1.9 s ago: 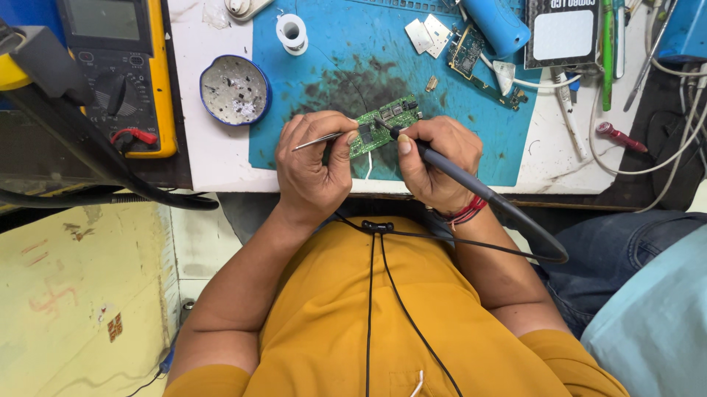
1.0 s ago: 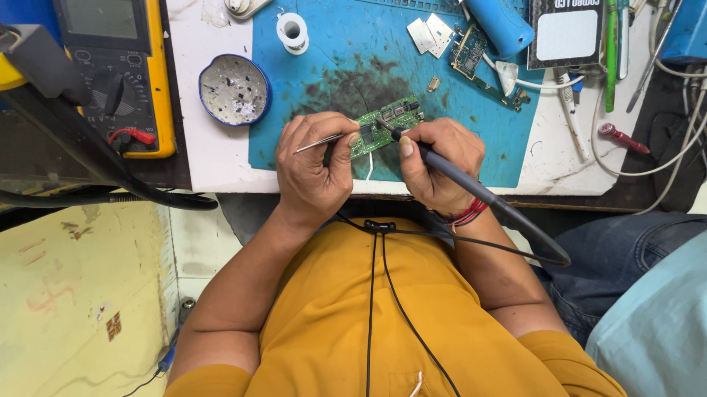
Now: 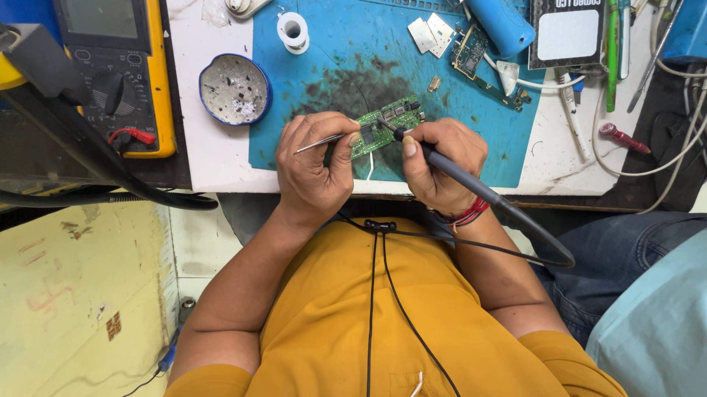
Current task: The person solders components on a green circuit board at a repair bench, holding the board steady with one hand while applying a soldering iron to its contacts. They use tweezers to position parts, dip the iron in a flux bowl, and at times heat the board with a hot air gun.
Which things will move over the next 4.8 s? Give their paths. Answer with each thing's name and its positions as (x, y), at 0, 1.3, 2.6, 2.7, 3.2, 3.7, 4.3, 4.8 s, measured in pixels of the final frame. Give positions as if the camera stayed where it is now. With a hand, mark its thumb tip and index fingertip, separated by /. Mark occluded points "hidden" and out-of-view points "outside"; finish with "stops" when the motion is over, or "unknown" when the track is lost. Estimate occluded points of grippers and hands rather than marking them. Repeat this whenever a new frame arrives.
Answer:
grey soldering iron: (445, 165) (449, 167) (446, 165) (446, 165) (447, 162) (447, 160) (452, 156) (449, 146)
metal tweezers: (324, 141) (325, 142) (325, 140) (325, 140) (326, 134) (327, 133) (338, 130) (345, 127)
right hand: (407, 135)/(413, 138) (412, 137)/(418, 139) (407, 136)/(414, 137) (408, 135)/(415, 138) (408, 132)/(416, 134) (407, 131)/(416, 132) (416, 129)/(423, 130) (421, 128)/(434, 116)

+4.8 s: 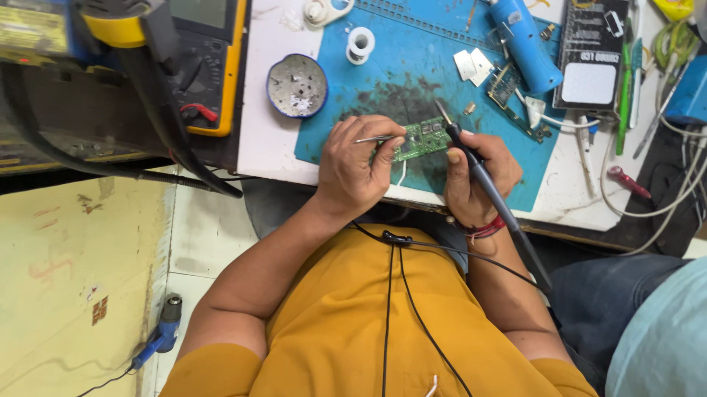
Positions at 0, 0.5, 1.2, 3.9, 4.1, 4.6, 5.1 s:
grey soldering iron: (476, 167) (483, 178) stops
metal tweezers: (381, 138) (370, 142) (370, 146) (421, 64) stops
round blue flux tin: hidden hidden hidden hidden (351, 136) (384, 157) (385, 162)
left hand: (400, 137)/(398, 133) (396, 138)/(394, 133) (397, 139)/(394, 134) (254, 94)/outside (356, 162)/(319, 77) (394, 182)/(348, 112) (391, 184)/(353, 129)
right hand: (452, 147)/(465, 138) (449, 148)/(454, 152) (443, 148)/(450, 150) (448, 150)/(452, 147) stops

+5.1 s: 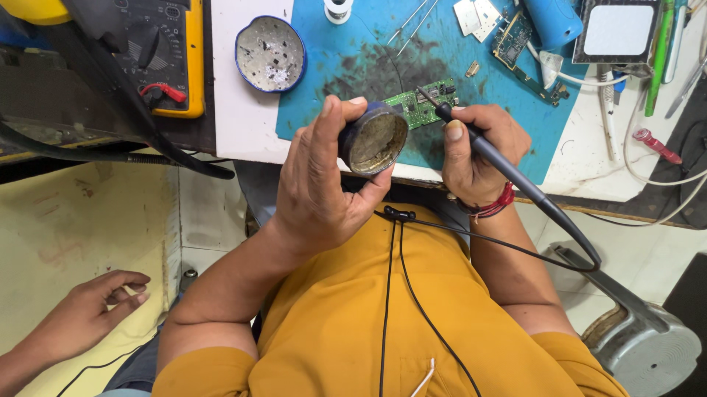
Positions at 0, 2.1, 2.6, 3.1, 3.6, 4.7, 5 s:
round blue flux tin: (373, 139) (705, 166) hidden hidden hidden hidden hidden
left hand: (384, 161)/(330, 105) (645, 234)/(633, 216) outside unknown
right hand: (452, 120)/(459, 114) (464, 117)/(470, 107) (469, 115)/(474, 104) (466, 123)/(469, 125) (455, 119)/(459, 122) stops

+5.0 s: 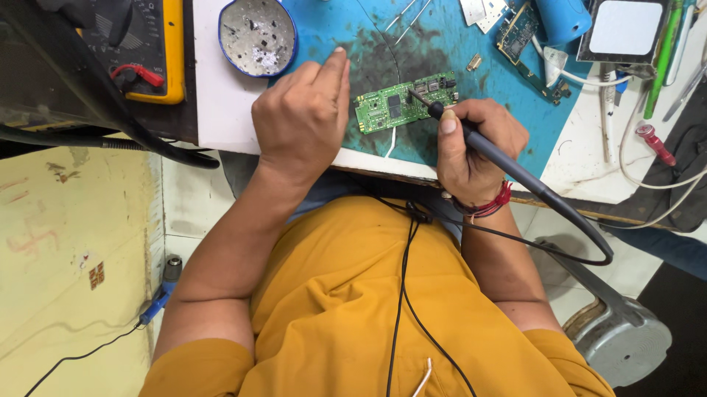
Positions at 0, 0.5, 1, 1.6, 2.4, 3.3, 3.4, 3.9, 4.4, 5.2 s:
grey soldering iron: (483, 147) (480, 145) (479, 147) (480, 149) (476, 151) (449, 136) (451, 145) (486, 161) (479, 158) (478, 156)
left hand: (345, 72)/(340, 55) (243, 36)/(244, 45) (360, 114)/(345, 100) (397, 129)/(389, 74) (396, 129)/(389, 76) (380, 115)/(378, 77) (375, 108)/(370, 79) (415, 153)/(380, 58) stops
right hand: (448, 112)/(453, 114) (444, 112)/(450, 115) (444, 111)/(451, 117) (447, 114)/(453, 119) (446, 115)/(452, 119) (426, 100)/(441, 71) (427, 107)/(442, 81) (451, 124)/(456, 122) (440, 121)/(448, 125) (441, 120)/(449, 125)

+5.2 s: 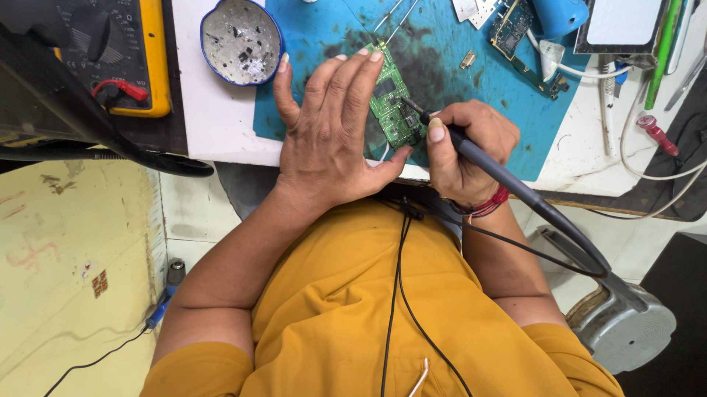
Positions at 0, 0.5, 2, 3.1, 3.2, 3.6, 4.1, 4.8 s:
grey soldering iron: (475, 154) (474, 155) (490, 151) (483, 149) stops
green circuit board: (391, 101) (392, 101) (418, 114) (403, 109) stops
left hand: (407, 151)/(373, 56) (407, 151)/(373, 55) (386, 133)/(378, 76) (387, 133)/(381, 83) (387, 133)/(381, 83) (387, 133)/(382, 83) (387, 133)/(381, 84) (388, 136)/(372, 89)
right hand: (435, 119)/(444, 124) (435, 118)/(444, 123) (459, 116)/(461, 118) (444, 110)/(451, 119) stops

